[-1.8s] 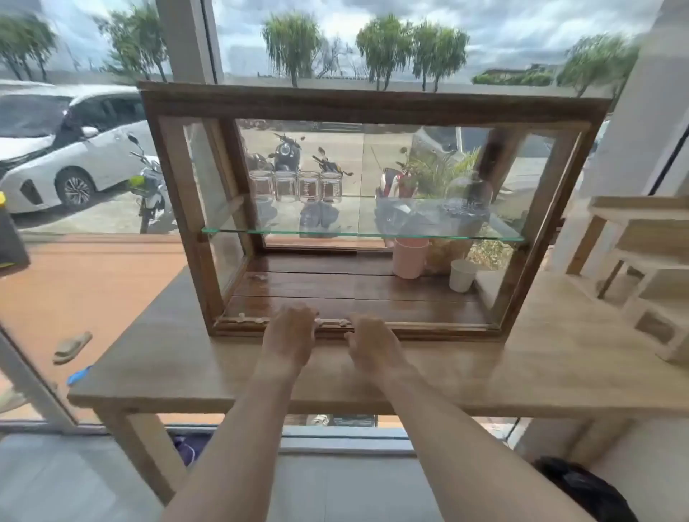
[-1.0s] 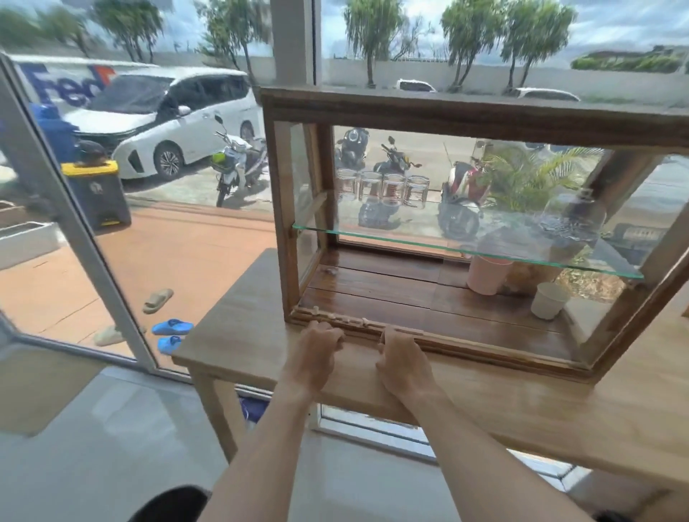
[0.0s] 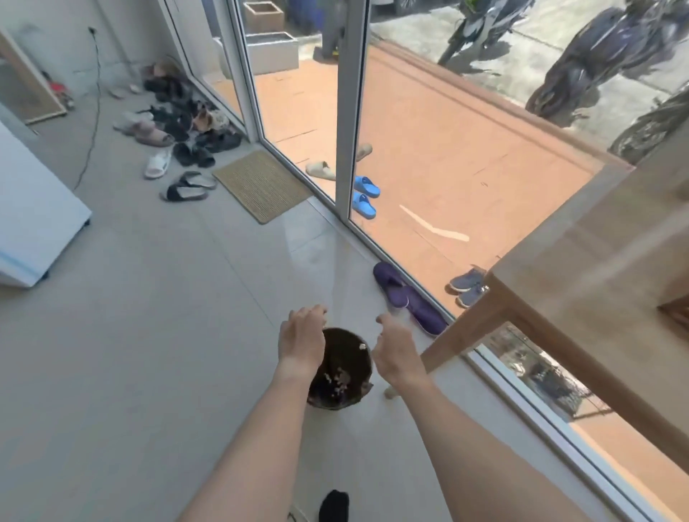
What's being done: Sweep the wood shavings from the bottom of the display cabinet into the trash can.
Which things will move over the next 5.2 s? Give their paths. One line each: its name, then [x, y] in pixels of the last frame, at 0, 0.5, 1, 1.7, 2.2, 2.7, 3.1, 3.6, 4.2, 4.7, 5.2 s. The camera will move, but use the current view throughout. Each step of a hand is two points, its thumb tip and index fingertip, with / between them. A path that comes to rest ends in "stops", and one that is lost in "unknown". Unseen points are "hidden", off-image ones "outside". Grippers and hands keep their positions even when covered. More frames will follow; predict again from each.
handful of wood shavings: outside outside outside outside hidden hidden hidden [342, 381] stops
left hand: [311, 321]/[323, 308] [354, 253]/[369, 243] [635, 266]/[664, 264] outside outside [571, 290]/[572, 292] [352, 250]/[359, 254] [300, 297]/[316, 286] [389, 226]/[397, 222] outside outside
right hand: [385, 341]/[377, 319] [461, 277]/[443, 268] outside outside outside [629, 317]/[613, 333] [416, 261]/[415, 268] [378, 319]/[370, 305] [508, 276]/[485, 252] outside outside

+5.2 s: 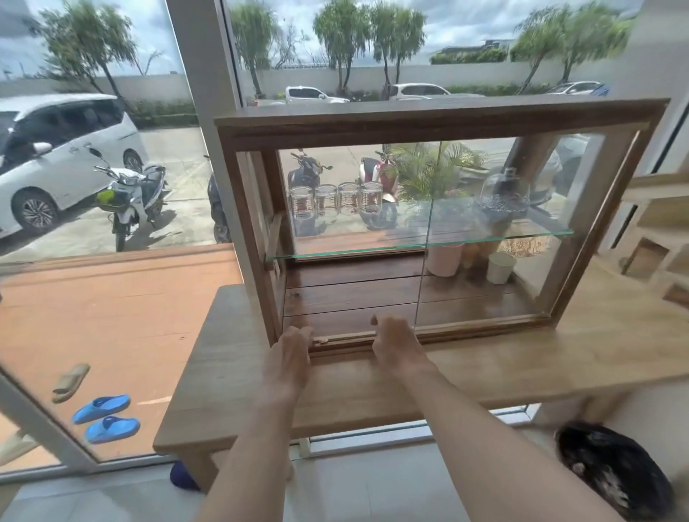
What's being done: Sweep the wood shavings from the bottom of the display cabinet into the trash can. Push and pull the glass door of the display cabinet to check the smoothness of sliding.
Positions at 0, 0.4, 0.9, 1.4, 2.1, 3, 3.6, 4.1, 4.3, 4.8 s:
sliding glass door: [504, 231] [504, 231] [504, 231] [504, 231] [504, 231] [504, 231] [504, 231] [499, 235] [498, 234] [485, 231]
handful of wood shavings: [321, 340] [312, 341] hidden hidden outside hidden hidden hidden hidden hidden
left hand: [298, 341]/[312, 337] [292, 341]/[305, 345] [235, 379]/[245, 372] outside outside [265, 342]/[276, 338] [367, 335]/[374, 333] [368, 374]/[353, 353] stops
right hand: [390, 334]/[375, 325] [323, 337]/[319, 341] [271, 376]/[271, 380] [96, 520]/outside outside [368, 312]/[354, 308] [563, 251]/[563, 224] [597, 219]/[600, 173] [589, 228]/[598, 173] [559, 231]/[570, 172]

